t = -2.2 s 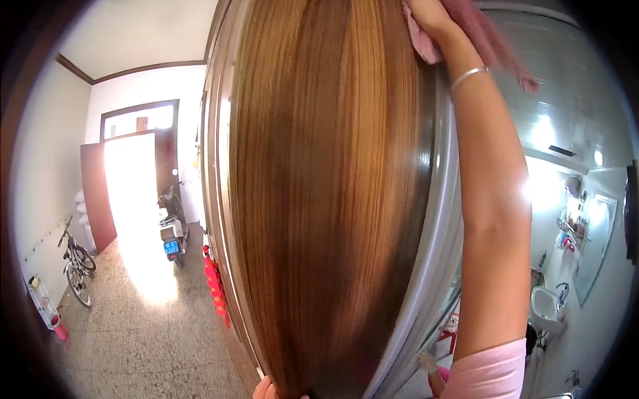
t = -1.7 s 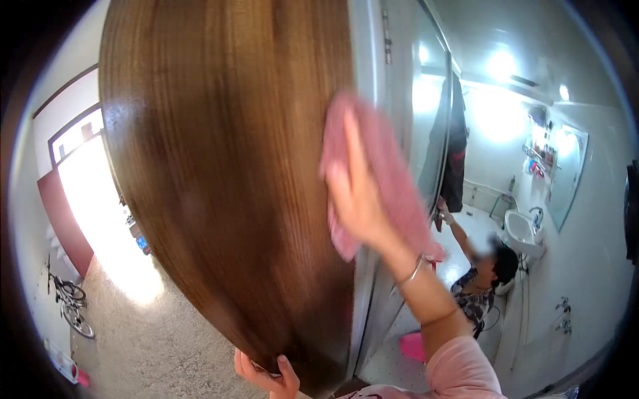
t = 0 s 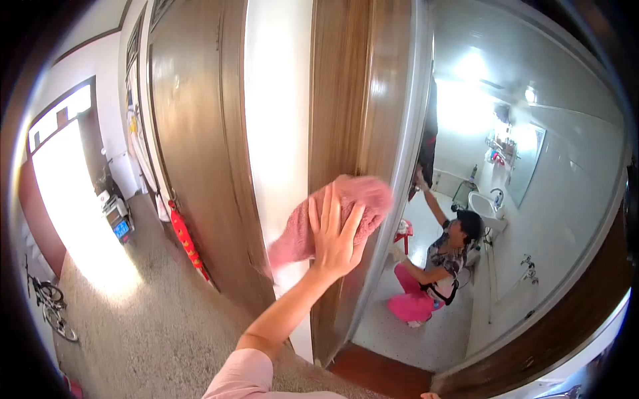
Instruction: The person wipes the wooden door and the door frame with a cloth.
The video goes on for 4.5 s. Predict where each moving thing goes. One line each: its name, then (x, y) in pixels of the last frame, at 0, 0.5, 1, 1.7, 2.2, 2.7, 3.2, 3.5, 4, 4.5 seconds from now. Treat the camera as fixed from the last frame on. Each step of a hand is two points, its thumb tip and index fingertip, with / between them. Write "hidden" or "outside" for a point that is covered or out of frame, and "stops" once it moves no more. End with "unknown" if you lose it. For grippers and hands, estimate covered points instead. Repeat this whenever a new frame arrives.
pink cloth: (329, 217) (277, 5) (299, 189) (324, 318) (360, 357) (371, 340) (347, 280) (353, 320) (356, 315) (358, 307)
left hand: (362, 239)/(354, 212) outside unknown
right hand: (421, 396)/(417, 395) (380, 365)/(381, 361) unknown

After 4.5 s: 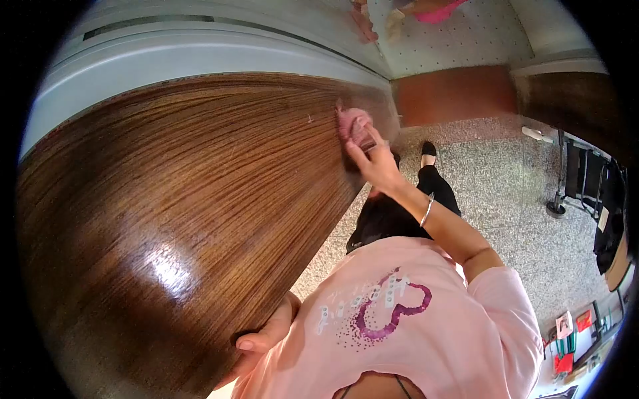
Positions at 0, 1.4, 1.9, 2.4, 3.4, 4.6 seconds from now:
pink cloth: (355, 130) (277, 69) (147, 116) (362, 128) (345, 99) (378, 160)
left hand: (236, 345)/(213, 373) (243, 339)/(229, 362) (241, 332)/(224, 355) (255, 324)/(239, 353) (250, 312)/(241, 348) (242, 303)/(214, 351)
right hand: (346, 153)/(347, 137) (295, 115)/(281, 100) (204, 124)/(159, 110) (344, 141)/(356, 125) (330, 126)/(346, 109) (364, 171)/(371, 164)

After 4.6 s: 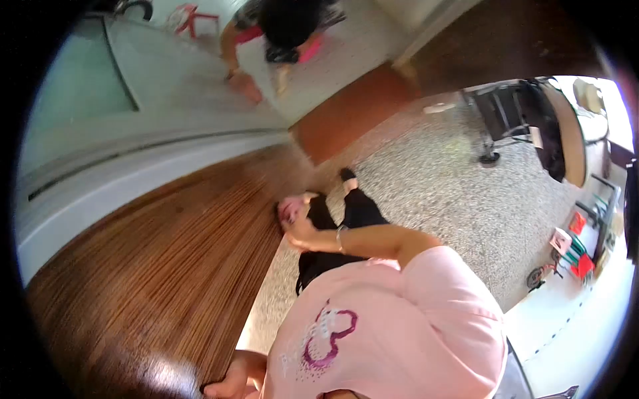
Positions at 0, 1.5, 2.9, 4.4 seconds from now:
pink cloth: (293, 210) (471, 141) hidden hidden
left hand: (202, 369)/outside (473, 154)/(485, 127) unknown
right hand: (284, 226)/(289, 216) (481, 135)/(470, 130) unknown

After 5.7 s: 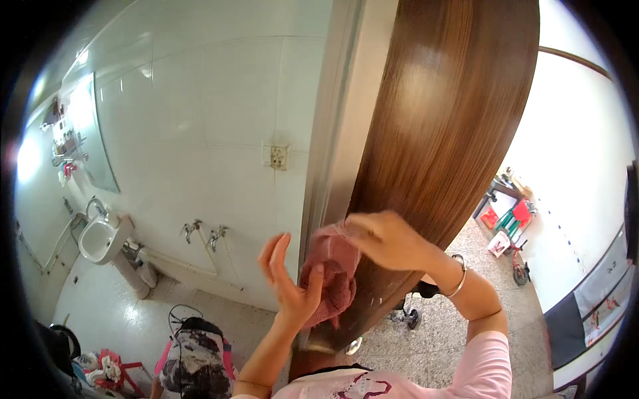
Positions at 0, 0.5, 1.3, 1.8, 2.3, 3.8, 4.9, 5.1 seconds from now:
pink cloth: (330, 274) (353, 210) (339, 151) (341, 161) (340, 190) (358, 149) (431, 133) (451, 224)
left hand: (319, 267)/(300, 240) (361, 172)/(350, 141) (359, 134)/(343, 95) (353, 142)/(335, 105) (345, 166)/(323, 134) (357, 107)/(353, 60) (453, 105)/(459, 91) (454, 228)/(458, 218)
right hand: (346, 240)/(344, 240) (444, 212)/(451, 180) (486, 174)/(474, 159) (485, 177)/(469, 167) (485, 179)/(471, 168) (481, 182)/(472, 163) (497, 187)/(471, 164) (492, 191)/(477, 174)

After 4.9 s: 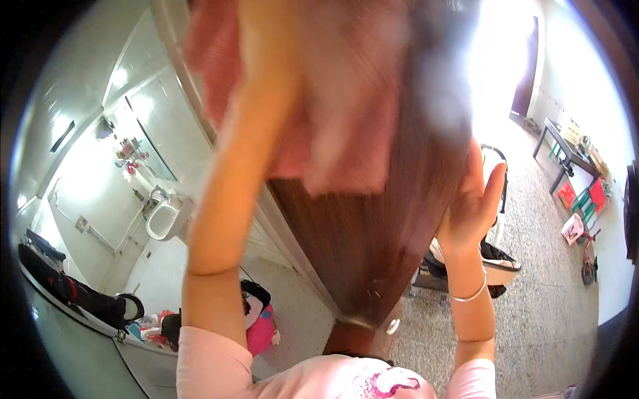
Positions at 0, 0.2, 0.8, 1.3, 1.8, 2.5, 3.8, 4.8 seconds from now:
pink cloth: (315, 95) (421, 223) (278, 192) (385, 292) (455, 306) (401, 304) (385, 277) (327, 334)
left hand: (351, 36)/(346, 10) (428, 229)/(436, 215) (290, 180)/(253, 155) (418, 327)/(433, 315) (326, 227)/(308, 204) (342, 227)/(305, 188) (318, 346)/(314, 336) (311, 335)/(316, 332)
right hand: (506, 165)/(458, 123) (504, 171)/(467, 140) (446, 305)/(437, 303) (404, 318)/(400, 300) (452, 279)/(450, 265) (388, 305)/(403, 290) (384, 284)/(376, 273) (364, 318)/(359, 314)

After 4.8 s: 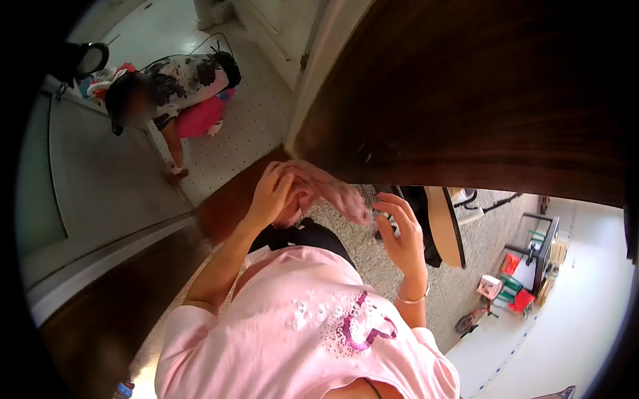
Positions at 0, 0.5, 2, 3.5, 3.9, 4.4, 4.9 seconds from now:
pink cloth: (315, 190) (416, 26) (300, 56) (308, 70) (387, 63) (356, 58) (321, 87)
left hand: (296, 179)/(302, 177) (462, 83)/(464, 42) (307, 69)/(300, 38) (313, 80)/(316, 56) (382, 76)/(393, 47) (360, 73)/(359, 45) (331, 59)/(324, 39)
right hand: (382, 214)/(380, 205) (515, 109)/(561, 119) (489, 164)/(565, 206) (475, 181)/(548, 225) (536, 217)/(584, 256) (532, 203)/(583, 243) (536, 207)/(587, 250)

